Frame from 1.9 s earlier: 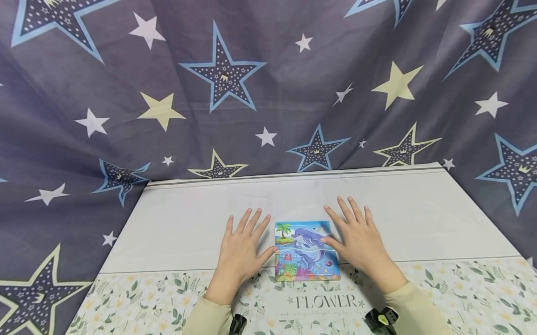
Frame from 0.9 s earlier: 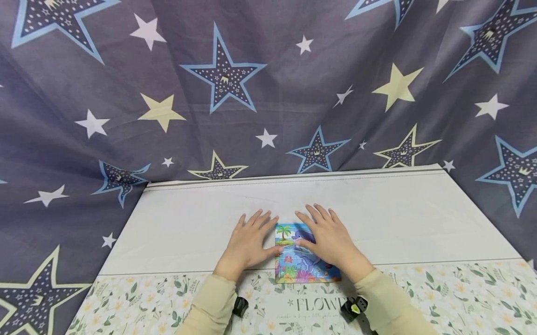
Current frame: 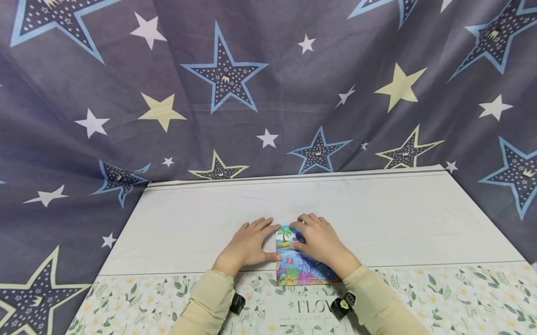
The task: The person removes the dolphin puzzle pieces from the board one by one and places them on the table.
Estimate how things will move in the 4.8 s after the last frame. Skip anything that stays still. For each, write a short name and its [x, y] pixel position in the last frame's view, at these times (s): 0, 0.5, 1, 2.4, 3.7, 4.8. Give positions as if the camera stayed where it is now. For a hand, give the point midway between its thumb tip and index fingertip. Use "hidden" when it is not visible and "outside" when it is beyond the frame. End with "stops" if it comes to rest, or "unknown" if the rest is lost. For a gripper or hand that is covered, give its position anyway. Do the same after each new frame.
palm tree puzzle piece: [286, 235] [286, 236] [287, 235] [297, 230] [339, 207] [337, 207]
right hand: [284, 235] [283, 238] [283, 237] [295, 226] [336, 202] [334, 200]

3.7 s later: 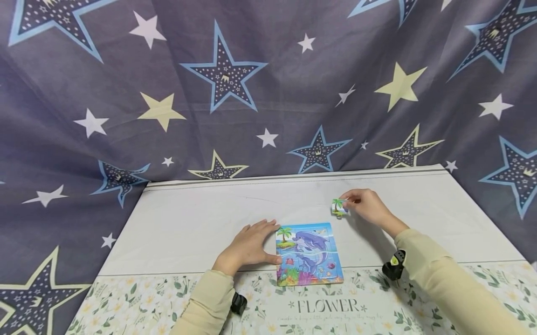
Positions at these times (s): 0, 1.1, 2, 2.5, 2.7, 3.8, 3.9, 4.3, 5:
right hand: [336, 201] [334, 200] [305, 218] [292, 235] [291, 236] [288, 238] [289, 236] [290, 234] [295, 228]

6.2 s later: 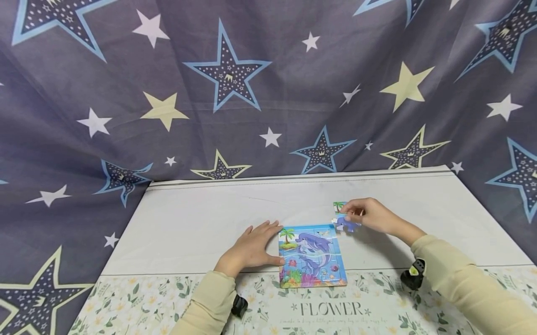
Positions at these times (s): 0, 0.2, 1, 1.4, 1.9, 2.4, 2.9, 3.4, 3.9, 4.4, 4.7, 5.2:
dolphin head puzzle piece: [346, 222] [354, 221] [362, 210] stops
right hand: [337, 216] [345, 214] [354, 204] [354, 200] [353, 202] [351, 200] [339, 207] [326, 224] [316, 236] stops

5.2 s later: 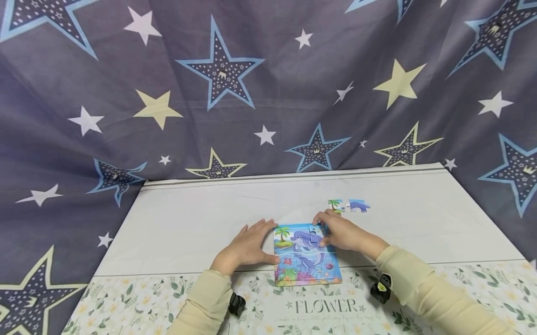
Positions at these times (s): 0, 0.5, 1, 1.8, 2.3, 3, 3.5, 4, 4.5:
sky and dolphin back corner puzzle piece: [318, 233] [319, 233] [325, 226] [348, 217] [368, 215] [379, 207] stops
right hand: [309, 235] [312, 228] [318, 222] [344, 210] [361, 207] [372, 201] [373, 201] [369, 198] [351, 205]

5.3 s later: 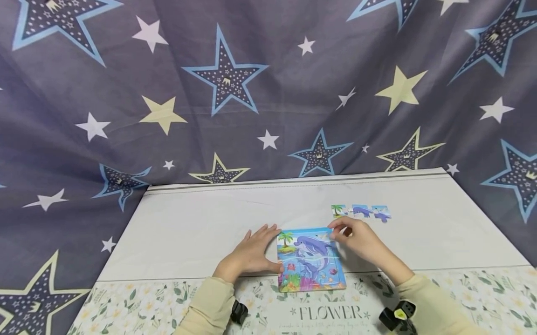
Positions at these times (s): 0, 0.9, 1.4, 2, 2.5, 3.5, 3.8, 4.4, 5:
blue water edge puzzle piece: [289, 261] [289, 261] [288, 258] [289, 258] [289, 257] [295, 254] [304, 249] [324, 240] [341, 233]
right hand: [324, 231] [289, 251] [282, 257] [282, 258] [282, 258] [289, 244] [299, 240] [320, 232] [336, 227]

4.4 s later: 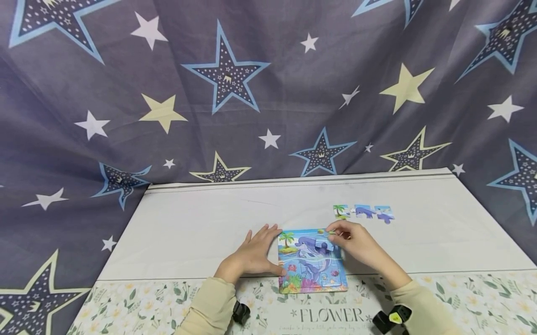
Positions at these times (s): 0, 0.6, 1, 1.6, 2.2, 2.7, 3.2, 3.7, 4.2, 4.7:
blue water edge puzzle piece: [326, 242] [343, 235] [347, 232] stops
right hand: [322, 234] [338, 228] [343, 225] [342, 223] [344, 223] [338, 224] [316, 237] [302, 249] [299, 254] [299, 253]

